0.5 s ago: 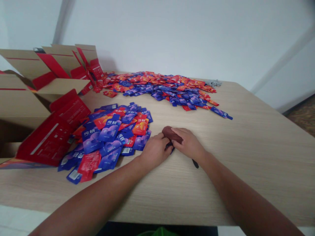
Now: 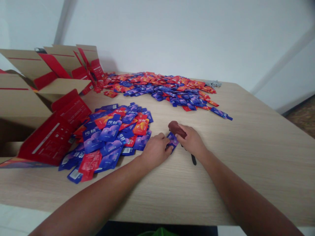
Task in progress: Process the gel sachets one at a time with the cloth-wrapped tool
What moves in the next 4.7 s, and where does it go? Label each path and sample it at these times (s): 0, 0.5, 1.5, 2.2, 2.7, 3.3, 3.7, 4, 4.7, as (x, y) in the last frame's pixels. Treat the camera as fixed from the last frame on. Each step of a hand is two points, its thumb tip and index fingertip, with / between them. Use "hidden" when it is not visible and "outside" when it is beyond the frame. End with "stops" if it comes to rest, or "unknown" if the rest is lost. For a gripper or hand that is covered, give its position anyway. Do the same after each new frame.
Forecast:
brown cloth-wrapped tool: (179, 131) (173, 135) (183, 128) (177, 133) (181, 129) (175, 134) (179, 131) (181, 129) (177, 133)
right hand: (177, 134)/(176, 125) (175, 142)/(168, 130) (181, 131)/(181, 120) (176, 136)/(174, 126) (179, 133)/(180, 122) (175, 138)/(171, 127) (177, 134)/(176, 125) (179, 133)/(180, 122) (176, 137)/(173, 126)

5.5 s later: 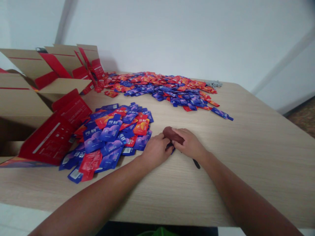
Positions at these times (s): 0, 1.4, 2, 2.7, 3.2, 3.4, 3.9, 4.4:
brown cloth-wrapped tool: (174, 136) (179, 132) (175, 137) (182, 130) (182, 130) (185, 127) (196, 123) (191, 125)
purple gel sachet: (171, 146) (172, 141) (170, 146) (173, 140) (173, 142) (174, 140) (168, 136) (177, 140)
left hand: (171, 146)/(172, 145) (172, 147)/(171, 145) (171, 147)/(171, 145) (172, 148)/(170, 146) (176, 153)/(170, 145) (169, 149)/(169, 143) (165, 137)/(162, 127) (173, 153)/(179, 150)
right hand: (175, 142)/(170, 129) (177, 135)/(177, 125) (176, 142)/(170, 130) (181, 133)/(181, 123) (181, 133)/(181, 123) (182, 129)/(184, 121) (195, 122)/(197, 117) (189, 125)/(191, 118)

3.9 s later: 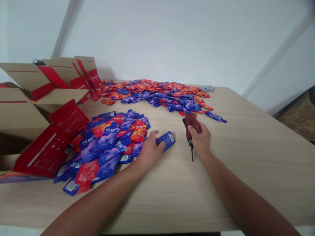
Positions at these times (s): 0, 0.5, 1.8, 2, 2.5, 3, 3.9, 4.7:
brown cloth-wrapped tool: (192, 127) (187, 129) (176, 132) (179, 132) (170, 138) (177, 131) (173, 135) (171, 138)
purple gel sachet: (166, 141) (174, 144) (170, 143) (171, 143) (169, 148) (170, 143) (170, 145) (170, 148)
left hand: (163, 142)/(159, 132) (171, 159)/(177, 155) (170, 157)/(172, 157) stops
right hand: (190, 126)/(193, 121) (185, 130)/(187, 122) (175, 135)/(172, 130) (177, 134)/(176, 125) (172, 143)/(166, 134) (178, 135)/(174, 126) (176, 139)/(169, 133) (175, 144)/(167, 133)

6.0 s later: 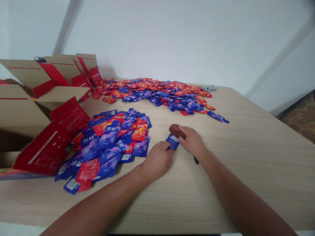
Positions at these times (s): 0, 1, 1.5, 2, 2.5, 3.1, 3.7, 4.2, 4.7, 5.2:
brown cloth-wrapped tool: (179, 133) (178, 133) (179, 132) (177, 134) (176, 134) (178, 133) (175, 135) (178, 133) (172, 139) (182, 131)
right hand: (180, 137)/(177, 128) (179, 137)/(176, 128) (180, 137)/(176, 126) (178, 138)/(174, 128) (178, 139)/(173, 128) (179, 137)/(176, 127) (176, 139)/(172, 129) (178, 137)/(175, 128) (175, 144)/(168, 133) (182, 135)/(180, 126)

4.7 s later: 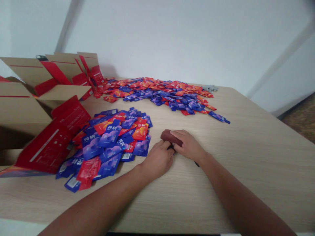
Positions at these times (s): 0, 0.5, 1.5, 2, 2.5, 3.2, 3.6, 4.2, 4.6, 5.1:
brown cloth-wrapped tool: (173, 139) (182, 131) (183, 129) (175, 137) (180, 132) (173, 138) (176, 134) (173, 138) (171, 138) (178, 133)
left hand: (172, 157)/(175, 155) (173, 157)/(175, 156) (172, 153)/(169, 150) (172, 151)/(170, 147) (173, 155)/(171, 154) (173, 155)/(172, 156) (174, 155)/(173, 158) stops
right hand: (176, 144)/(168, 133) (183, 134)/(181, 125) (183, 132)/(183, 122) (176, 142)/(171, 131) (179, 136)/(178, 126) (174, 143)/(168, 132) (177, 138)/(174, 129) (175, 142)/(170, 132) (172, 143)/(167, 134) (178, 136)/(176, 128)

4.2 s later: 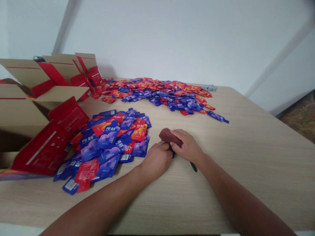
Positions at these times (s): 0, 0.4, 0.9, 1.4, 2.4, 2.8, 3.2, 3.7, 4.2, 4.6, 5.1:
brown cloth-wrapped tool: (172, 138) (170, 139) (177, 134) (175, 134) (178, 133) (171, 139) (172, 138) (176, 133) (171, 138) (177, 132) (172, 139)
purple gel sachet: (172, 151) (172, 152) (171, 145) (171, 146) (172, 145) (173, 152) (173, 150) (172, 145) (173, 152) (172, 144) (173, 150)
right hand: (174, 143)/(169, 132) (171, 143)/(166, 134) (177, 137)/(175, 129) (175, 138)/(172, 127) (178, 136)/(177, 126) (173, 143)/(167, 133) (173, 142)/(167, 132) (176, 137)/(174, 127) (173, 143)/(167, 133) (177, 136)/(176, 125) (173, 143)/(168, 133)

